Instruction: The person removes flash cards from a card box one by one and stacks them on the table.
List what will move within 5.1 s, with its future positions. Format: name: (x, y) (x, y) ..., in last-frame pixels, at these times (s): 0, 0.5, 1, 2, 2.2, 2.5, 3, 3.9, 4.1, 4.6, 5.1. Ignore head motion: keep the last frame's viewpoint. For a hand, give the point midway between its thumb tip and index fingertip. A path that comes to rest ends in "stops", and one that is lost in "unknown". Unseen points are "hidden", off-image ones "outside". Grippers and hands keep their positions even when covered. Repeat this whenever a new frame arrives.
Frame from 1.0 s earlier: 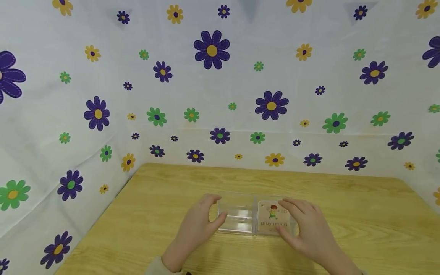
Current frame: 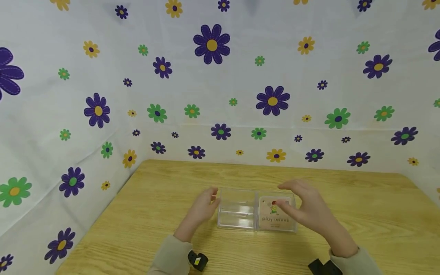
tan "play tennis" flash card: (275, 213) (275, 213) (274, 214) (274, 212) (275, 211) (275, 211) (276, 205) (285, 193) (293, 195) (318, 195) (322, 204)
right hand: (267, 191) (271, 197) (272, 200) (273, 197) (272, 197) (273, 196) (275, 189) (290, 178) (297, 178) (320, 179) (322, 188)

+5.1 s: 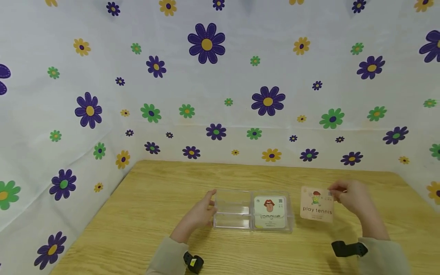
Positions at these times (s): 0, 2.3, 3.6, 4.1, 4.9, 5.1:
tan "play tennis" flash card: (317, 204) (319, 224) stops

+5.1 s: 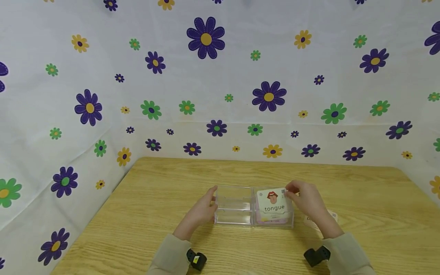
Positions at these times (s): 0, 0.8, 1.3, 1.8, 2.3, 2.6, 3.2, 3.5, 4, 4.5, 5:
pale green "tongue" flash card: (273, 204) (273, 200) (275, 194) (276, 189) (280, 188) (289, 190) (312, 196) (315, 197) (321, 203) (324, 211) (323, 213)
right hand: (275, 188) (276, 184) (278, 180) (280, 177) (285, 177) (295, 180) (318, 186) (320, 187) (325, 190) (326, 197) (326, 201)

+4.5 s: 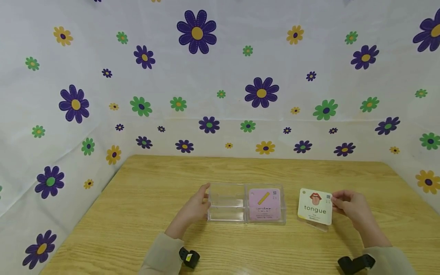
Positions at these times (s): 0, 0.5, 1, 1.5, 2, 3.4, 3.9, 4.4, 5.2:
right hand: (317, 193) (317, 197) (317, 197) (317, 201) (316, 203) (316, 205) (315, 208) (314, 208) (313, 204)

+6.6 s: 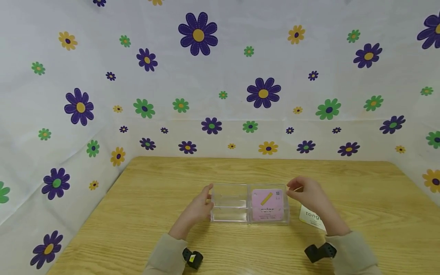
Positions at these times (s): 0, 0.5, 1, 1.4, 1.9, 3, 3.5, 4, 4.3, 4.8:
right hand: (277, 186) (271, 188) (269, 190) (268, 191) (267, 191) (268, 190) (269, 189) (270, 187) (271, 186) (274, 182)

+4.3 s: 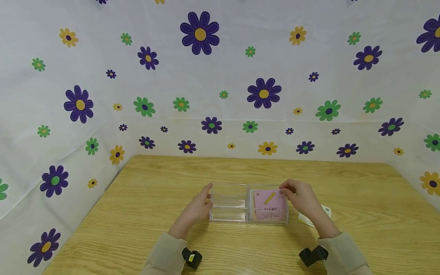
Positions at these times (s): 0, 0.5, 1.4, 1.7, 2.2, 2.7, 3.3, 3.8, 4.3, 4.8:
pink "ruler" flash card: (270, 203) (270, 198) (272, 191) (274, 191) (279, 191) (283, 190) (289, 190) (295, 192) (303, 194) (316, 196)
right hand: (271, 186) (273, 182) (277, 178) (278, 178) (283, 177) (288, 177) (294, 177) (299, 178) (307, 179) (316, 182)

